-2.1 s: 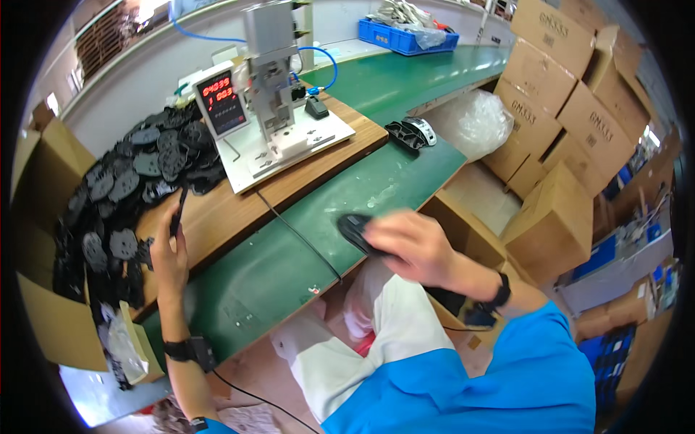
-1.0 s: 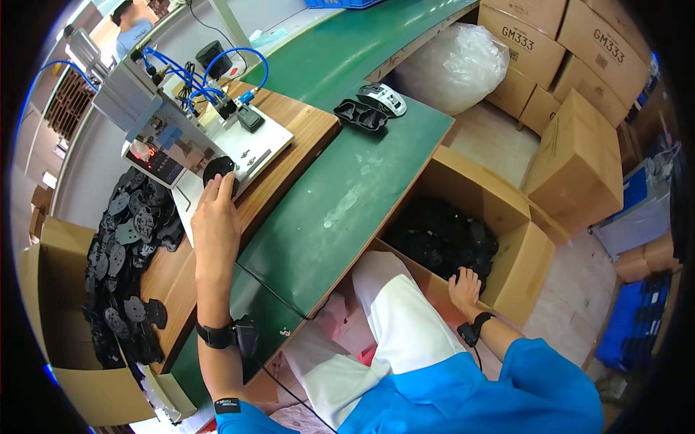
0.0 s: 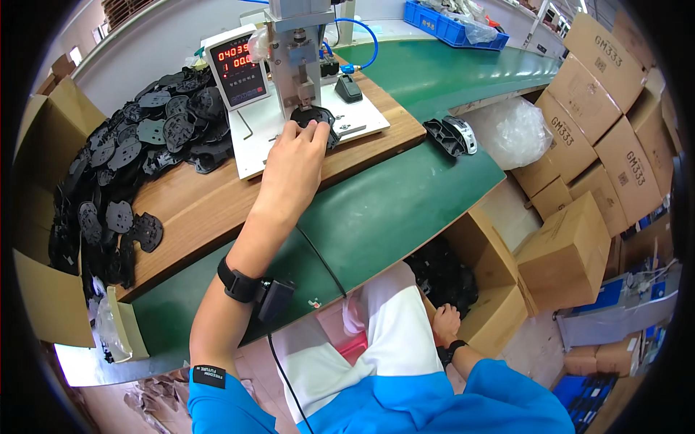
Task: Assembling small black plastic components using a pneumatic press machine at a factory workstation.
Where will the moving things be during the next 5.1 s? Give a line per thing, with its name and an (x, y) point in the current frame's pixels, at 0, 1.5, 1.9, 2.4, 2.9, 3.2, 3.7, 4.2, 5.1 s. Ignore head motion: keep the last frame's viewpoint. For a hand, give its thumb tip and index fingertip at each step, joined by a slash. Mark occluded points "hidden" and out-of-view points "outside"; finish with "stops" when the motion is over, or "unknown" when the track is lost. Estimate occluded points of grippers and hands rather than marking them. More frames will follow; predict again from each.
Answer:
black plastic mouse base plate: (315, 123) (315, 122) (313, 121) (449, 226) (472, 288) hidden hidden hidden hidden
black plastic mouse base plate: (147, 231) (147, 231) (147, 231) (147, 231) (147, 231) (147, 231) (147, 231) (147, 231) (207, 238)
black plastic mouse base plate: hidden hidden hidden hidden hidden hidden hidden (150, 225) (155, 244)
left hand: (311, 154)/(319, 128) (313, 147)/(319, 131) (310, 144)/(317, 122) (405, 232)/(447, 208) (459, 286)/(473, 276) (452, 288)/(464, 278) (198, 248)/(181, 213) (166, 253)/(159, 229) (170, 252)/(157, 249)
right hand: (441, 307)/(444, 308) (443, 305)/(443, 309) (443, 305)/(443, 311) (438, 306)/(438, 310) (434, 307)/(435, 310) (429, 306)/(430, 308) (436, 301)/(438, 302) (398, 332)/(387, 326) (219, 255)/(191, 220)

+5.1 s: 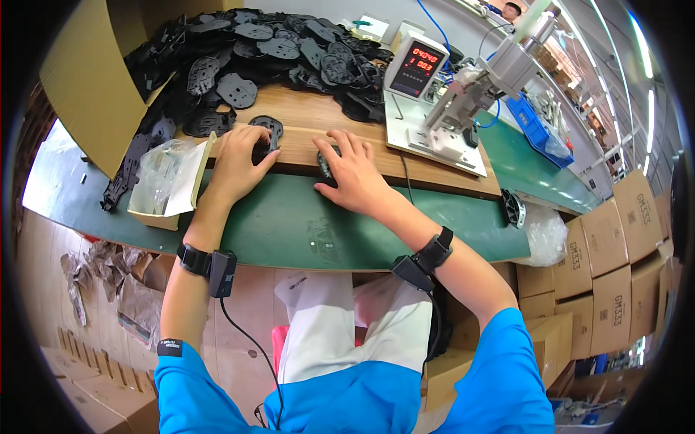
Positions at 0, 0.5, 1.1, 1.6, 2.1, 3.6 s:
black plastic mouse base plate: (328, 165) (356, 174) (443, 151) (457, 143) (451, 144) (451, 145)
right hand: (319, 186)/(319, 143) (358, 201)/(360, 166) (445, 167)/(452, 148) (463, 161)/(460, 146) (457, 163)/(454, 147) (457, 161)/(452, 150)

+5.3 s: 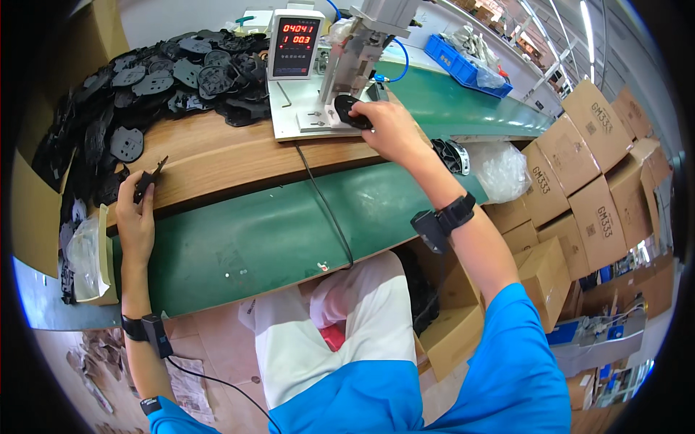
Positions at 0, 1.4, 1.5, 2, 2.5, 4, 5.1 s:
black plastic mouse base plate: (150, 180) (347, 111) (346, 110) (349, 113) stops
left hand: (151, 188)/(147, 174) (334, 132)/(357, 118) (335, 134)/(357, 119) (338, 140)/(360, 120) (337, 134)/(352, 118) (338, 134)/(355, 119) (340, 124)/(358, 108)
right hand: (367, 125)/(355, 115) (409, 313)/(411, 314) stops

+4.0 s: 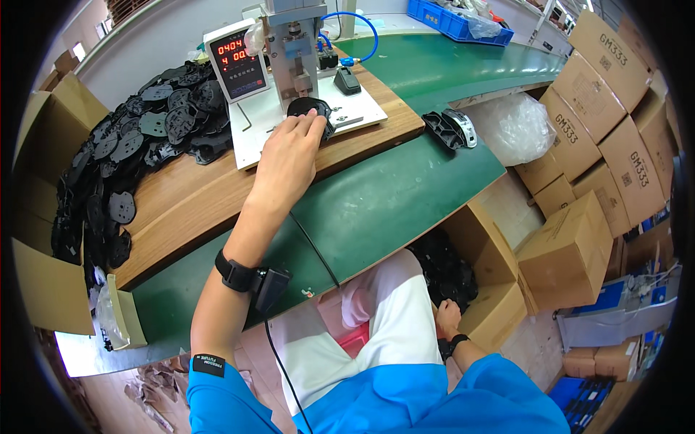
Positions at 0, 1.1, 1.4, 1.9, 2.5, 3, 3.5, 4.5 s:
black plastic mouse base plate: (311, 116) (310, 112) (372, 126) (460, 316) hidden hidden hidden hidden
black plastic mouse base plate: (119, 247) (119, 247) (119, 247) (119, 247) (119, 247) (128, 247) (130, 239) (160, 220)
left hand: (305, 142)/(319, 120) (302, 132)/(317, 109) (348, 150)/(369, 121) (425, 341)/(446, 317) (155, 210)/(132, 197) (162, 211)/(153, 200) (150, 208)/(140, 198) (159, 204)/(153, 195)
right hand: (446, 300)/(445, 304) (444, 301)/(443, 305) (443, 299)/(449, 294) (434, 314)/(442, 298) (473, 297)/(477, 296) (363, 418)/outside unknown

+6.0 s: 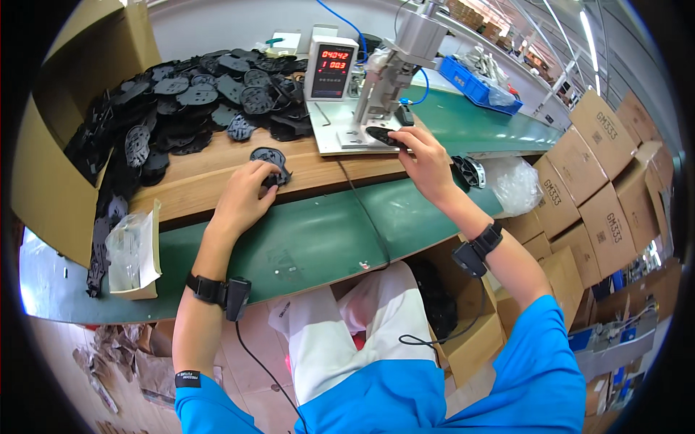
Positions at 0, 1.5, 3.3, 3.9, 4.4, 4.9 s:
black plastic mouse base plate: (384, 136) (387, 132) (378, 124) (387, 132) (408, 134) (465, 295)
black plastic mouse base plate: (270, 166) (293, 154) (278, 163) (287, 154) (365, 149) (467, 140)
left hand: (275, 191)/(275, 173) (268, 197)/(270, 168) (233, 170)/(242, 144) (245, 175)/(253, 154) (291, 162)/(308, 143) (372, 151)/(391, 140)
right hand: (401, 151)/(393, 137) (392, 152)/(385, 138) (368, 146)/(365, 140) (385, 152)/(380, 139) (397, 147)/(396, 137) (464, 307)/(469, 298)

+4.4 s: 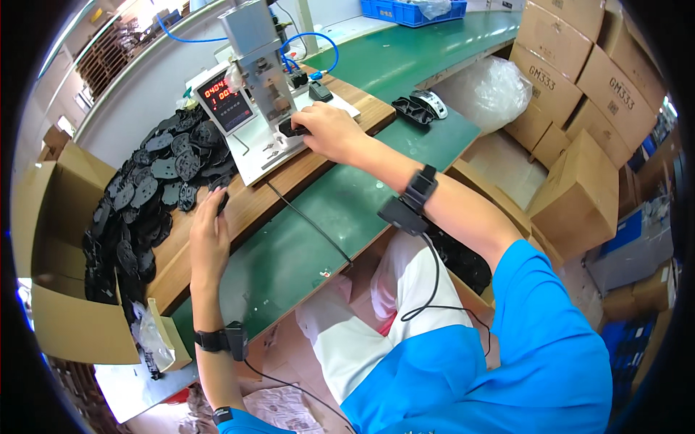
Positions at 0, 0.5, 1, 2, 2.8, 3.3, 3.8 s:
black plastic mouse base plate: (293, 127) (467, 245) hidden hidden hidden hidden hidden
black plastic mouse base plate: (221, 203) (285, 130) (282, 130) (287, 133) (289, 135) (292, 126) (291, 128)
black plastic mouse base plate: (187, 196) (187, 196) (187, 196) (187, 196) (187, 196) (184, 195) (213, 218)
left hand: (219, 216)/(222, 191) (284, 156)/(297, 134) (284, 159)/(294, 134) (293, 155)/(287, 130) (291, 159)/(274, 119) (201, 209)/(194, 197) (244, 236)/(224, 219)
right hand: (306, 136)/(299, 128) (475, 255)/(475, 245) (474, 268)/(474, 263) (450, 243)/(445, 237) (308, 141)/(296, 127) stops

